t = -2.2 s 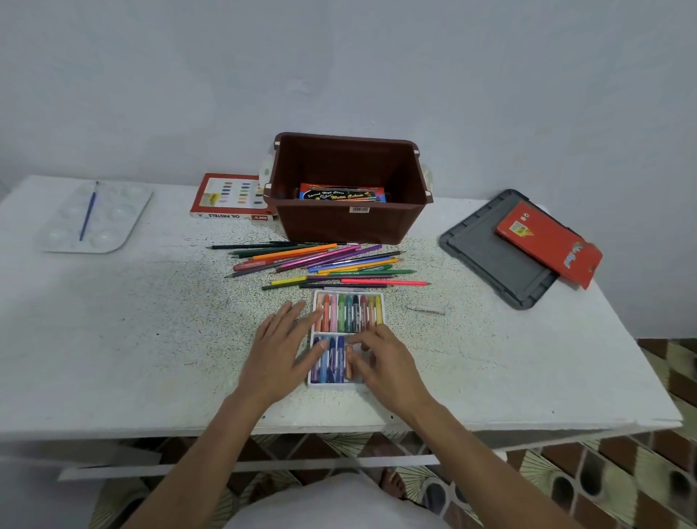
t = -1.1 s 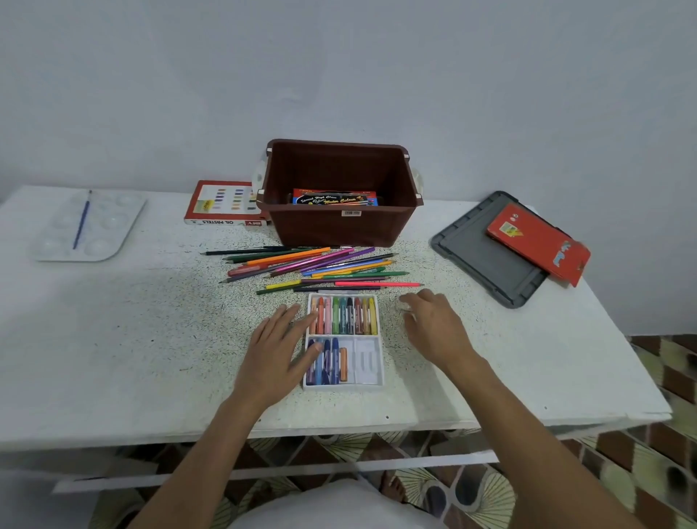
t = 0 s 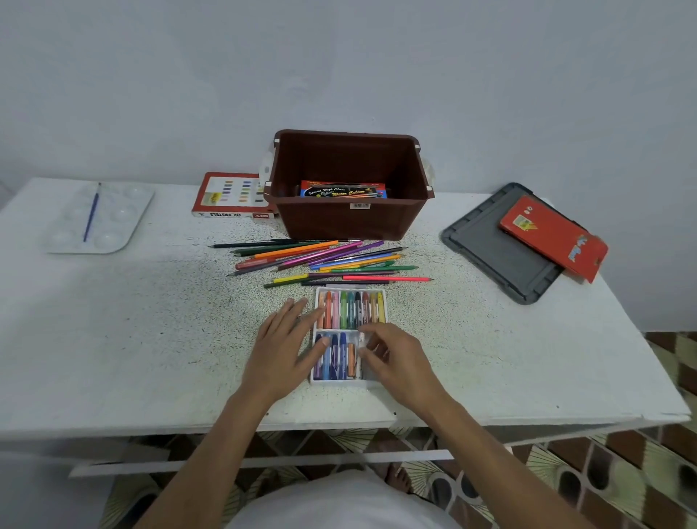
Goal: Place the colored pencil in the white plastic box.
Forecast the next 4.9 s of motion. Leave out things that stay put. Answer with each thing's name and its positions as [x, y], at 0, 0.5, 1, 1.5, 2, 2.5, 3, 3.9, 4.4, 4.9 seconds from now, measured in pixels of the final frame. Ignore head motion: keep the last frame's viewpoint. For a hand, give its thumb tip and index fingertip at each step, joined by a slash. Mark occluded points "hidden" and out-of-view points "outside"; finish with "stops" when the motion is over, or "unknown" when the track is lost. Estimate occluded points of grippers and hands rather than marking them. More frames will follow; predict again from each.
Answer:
gray oil pastel: [353, 286] [353, 286] [353, 286] [353, 286] [351, 283] [361, 274] [377, 353] [369, 358] stops
right hand: [359, 348]/[354, 328] [360, 349]/[362, 306] [370, 309]/[366, 298] [358, 289]/[358, 284] [356, 289]/[356, 286] [369, 272]/[366, 270] [381, 336]/[374, 331] [366, 342]/[365, 328] [367, 357]/[364, 330] [376, 301]/[374, 292]

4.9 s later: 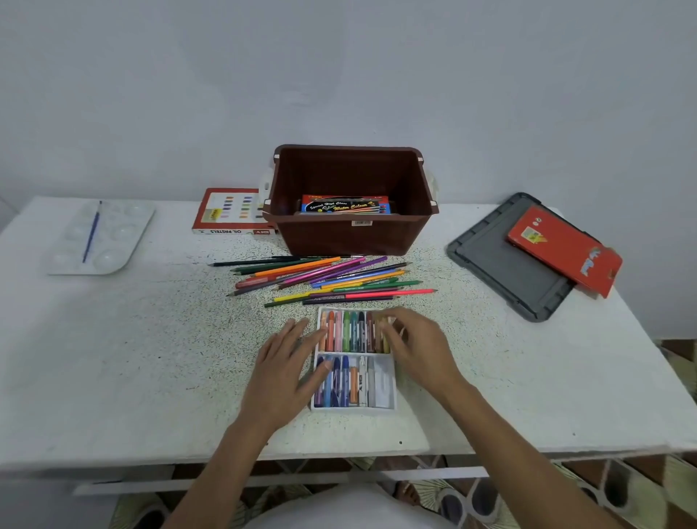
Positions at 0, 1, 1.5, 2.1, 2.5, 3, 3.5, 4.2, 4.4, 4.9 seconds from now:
green oil pastel: [383, 281] [384, 283] [393, 282] [383, 378] [379, 385] stops
red oil pastel: [255, 281] [255, 281] [255, 281] [255, 281] [255, 281] [255, 281] [260, 281] [310, 285] [354, 318] [384, 343]
left hand: [326, 362]/[323, 327] [326, 361]/[323, 327] [326, 362]/[322, 327] [326, 363]/[322, 326] [327, 363]/[323, 327] [312, 337]/[304, 309] [254, 280]/[253, 273] [316, 299]/[318, 288] [354, 327]/[359, 310] [377, 353]/[373, 333]
right hand: [379, 322]/[377, 312] [391, 290]/[389, 279] [394, 284]/[392, 278] [381, 376]/[376, 362] [375, 377]/[378, 329] [372, 377]/[391, 313] [376, 373]/[394, 317] [386, 361]/[394, 325] [391, 347]/[387, 327] [386, 336]/[383, 335]

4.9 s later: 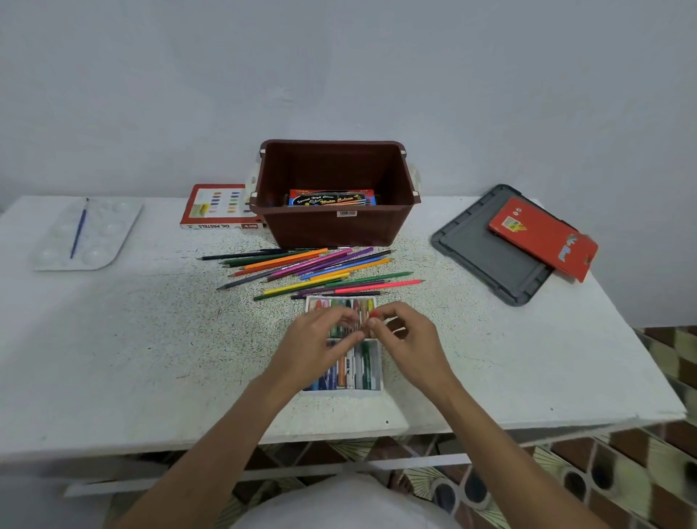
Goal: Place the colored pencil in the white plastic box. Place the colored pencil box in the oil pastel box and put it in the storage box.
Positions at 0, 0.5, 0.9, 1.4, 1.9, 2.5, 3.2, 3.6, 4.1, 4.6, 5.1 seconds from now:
oil pastels cardboard box: [222, 205] [222, 205] [222, 205] [222, 205] [222, 205] [222, 205] [222, 205] [222, 205] [222, 205] [216, 201] [190, 221]
red oil pastel: [368, 326] [376, 365] [375, 366] stops
left hand: [362, 336]/[358, 318] [347, 395]/[339, 328] [348, 391]/[338, 328] [344, 356]/[334, 310] [343, 352]/[336, 309] [330, 355]/[330, 309] [318, 349]/[325, 311] [241, 296]/[254, 276] [173, 233]/[177, 214] [179, 205]/[179, 198] [144, 223]/[145, 219]
right hand: [370, 320]/[368, 319] [378, 352]/[375, 349] [371, 355]/[374, 327] [358, 342]/[361, 314] [351, 342]/[353, 308] [343, 355]/[340, 315] [342, 352]/[338, 313] [290, 305]/[291, 276] [204, 215]/[229, 206] [228, 203]/[246, 199] [216, 221]/[227, 219]

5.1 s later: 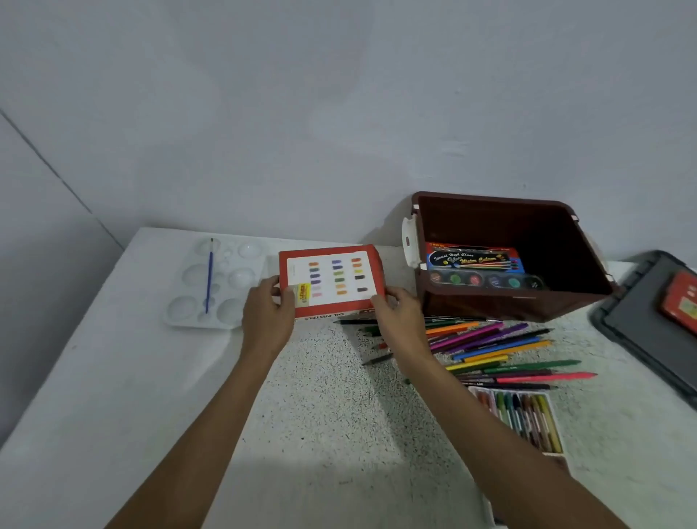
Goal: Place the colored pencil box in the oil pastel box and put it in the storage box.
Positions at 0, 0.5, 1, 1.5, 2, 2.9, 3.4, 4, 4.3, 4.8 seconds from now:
oil pastels cardboard box: [331, 280] [425, 361] [556, 403] [556, 403] [536, 413] [541, 426] [526, 433] [488, 423] [430, 441] [394, 450]
left hand: [289, 284]/[283, 275] [368, 362]/[359, 346] [505, 401]/[504, 385] [488, 393]/[505, 390] [480, 419]/[489, 410] [521, 454]/[527, 414] [613, 528]/[612, 403] [557, 497]/[527, 396] [494, 509]/[462, 416] [455, 517]/[422, 421]
right hand: [375, 292]/[379, 285] [490, 370]/[490, 358] [630, 411]/[620, 412] [628, 428]/[640, 418] [636, 444]/[609, 427] [606, 448]/[607, 439] [592, 450]/[587, 434] [591, 439]/[579, 428] [566, 460]/[528, 426] [551, 459]/[488, 473]

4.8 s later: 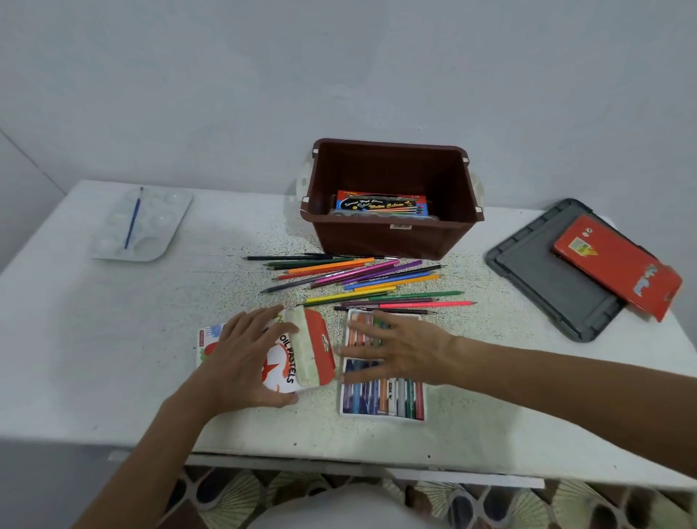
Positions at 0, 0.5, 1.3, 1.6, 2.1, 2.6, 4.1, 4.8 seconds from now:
white plastic pastel tray: [383, 364] [407, 380] [474, 355] [474, 355] [461, 362] [459, 371] [431, 378] [420, 380]
oil pastels cardboard box: [266, 352] [277, 352] [349, 356] [349, 356] [348, 360] [351, 362] [356, 367] [361, 370]
left hand: [302, 400]/[295, 331] [312, 399]/[304, 330] [377, 409]/[384, 334] [377, 410]/[385, 335] [377, 414]/[381, 340] [383, 415]/[384, 340] [391, 422]/[395, 345] [394, 425]/[399, 347]
right hand: [412, 366]/[341, 370] [437, 411]/[371, 364] [445, 391]/[443, 320] [444, 386]/[446, 317] [425, 387]/[439, 321] [422, 406]/[429, 335] [466, 355]/[463, 339] [431, 366]/[421, 339]

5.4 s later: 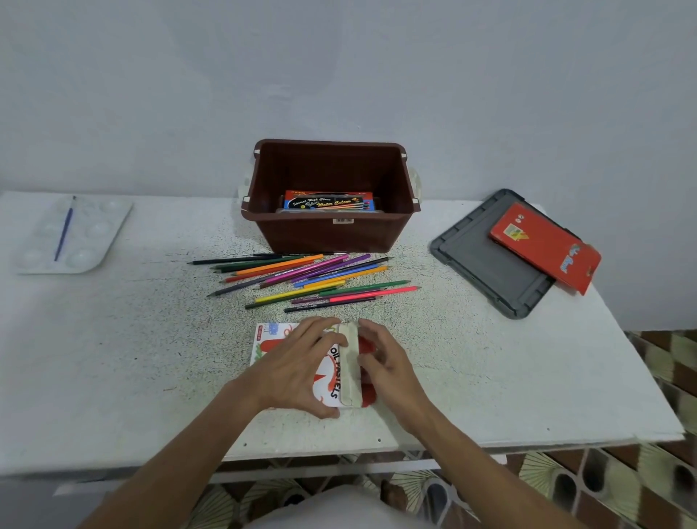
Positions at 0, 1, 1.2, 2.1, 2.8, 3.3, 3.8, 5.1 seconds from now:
oil pastels cardboard box: [310, 364] [314, 360] [314, 360] [320, 358] [337, 351] [337, 341] [334, 236] [329, 202]
left hand: [343, 413]/[347, 338] [347, 408]/[343, 320] [348, 408]/[344, 320] [325, 348]/[312, 323] [291, 334]/[286, 332] [298, 331]/[300, 331] [284, 217]/[286, 212] [308, 201]/[297, 194]
right hand: [367, 354]/[356, 321] [369, 351]/[372, 342] [369, 352]/[369, 346] [371, 350]/[363, 345] [381, 338]/[382, 349] [377, 337]/[378, 347] [389, 225]/[380, 231] [355, 196]/[362, 198]

